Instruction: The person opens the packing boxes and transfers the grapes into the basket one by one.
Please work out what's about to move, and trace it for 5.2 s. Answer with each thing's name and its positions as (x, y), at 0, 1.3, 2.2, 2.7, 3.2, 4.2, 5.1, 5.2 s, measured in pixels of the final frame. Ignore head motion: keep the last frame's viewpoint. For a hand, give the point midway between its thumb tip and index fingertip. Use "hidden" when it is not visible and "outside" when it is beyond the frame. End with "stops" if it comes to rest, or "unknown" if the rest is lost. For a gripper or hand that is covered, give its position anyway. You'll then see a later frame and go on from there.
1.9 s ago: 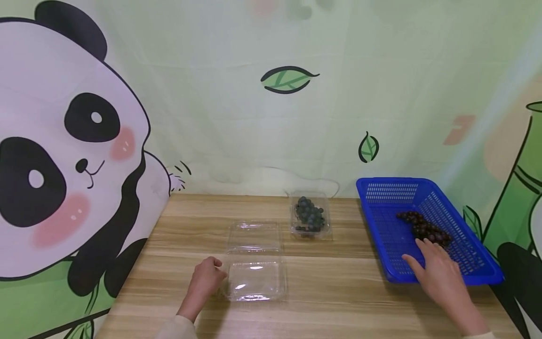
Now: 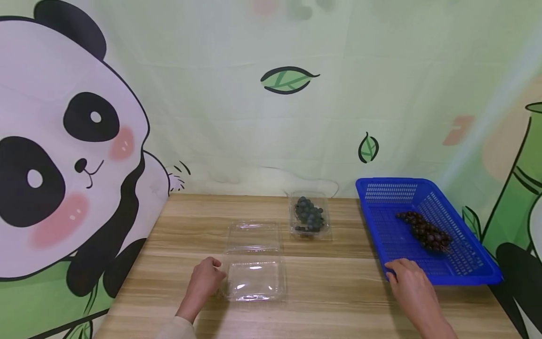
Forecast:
empty clear plastic clamshell box: (255, 261) (239, 243) (219, 229) (214, 225) stops
left hand: (223, 262) (210, 244) (194, 231) (187, 229) (185, 228) (191, 214) (231, 203) (237, 205)

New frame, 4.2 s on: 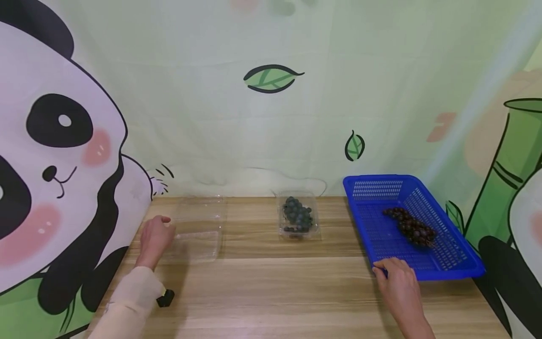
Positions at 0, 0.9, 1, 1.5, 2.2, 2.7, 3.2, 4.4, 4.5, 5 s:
left hand: (176, 219) (218, 206) (223, 208) (245, 216) (262, 219) (269, 222) (274, 224) (278, 230) (277, 231) (275, 234)

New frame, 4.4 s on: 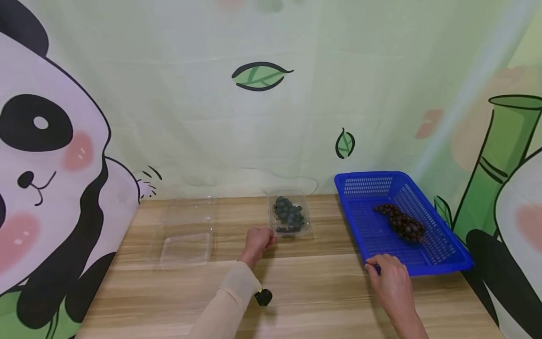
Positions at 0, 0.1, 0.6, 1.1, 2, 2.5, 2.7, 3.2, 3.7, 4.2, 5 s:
clear clamshell box of dark green grapes: (289, 215) (289, 215) (289, 218) (289, 221) (289, 225) (291, 229) (291, 230) (291, 234) (291, 237) (291, 237) (292, 245)
left hand: (271, 231) (270, 231) (268, 235) (264, 239) (266, 243) (267, 246) (267, 247) (264, 251) (263, 254) (265, 254) (265, 262)
right hand: (356, 256) (356, 256) (356, 256) (356, 255) (353, 247) (330, 244) (323, 245) (312, 247) (305, 246) (303, 249) (305, 259)

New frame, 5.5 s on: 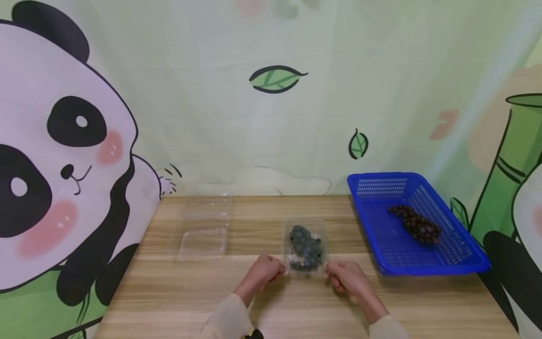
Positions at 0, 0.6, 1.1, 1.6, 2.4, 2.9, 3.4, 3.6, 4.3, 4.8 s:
clear clamshell box of dark green grapes: (305, 247) (305, 255) (306, 262) (307, 269) (307, 274) stops
left hand: (279, 264) (282, 273) (282, 281) (283, 288) (283, 294) stops
right hand: (318, 262) (319, 270) (321, 278) (323, 285) (324, 292) (323, 292) (325, 286) (324, 286) (300, 286) (283, 286)

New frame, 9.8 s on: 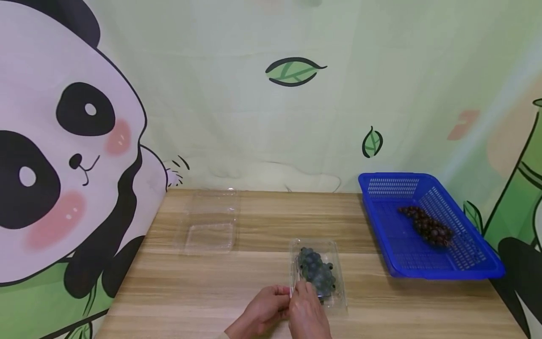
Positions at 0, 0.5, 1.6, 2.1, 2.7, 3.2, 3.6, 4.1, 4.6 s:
right hand: (291, 293) (291, 289) (291, 282) (293, 280) (293, 281) (292, 281) (293, 280) (295, 281) (299, 278)

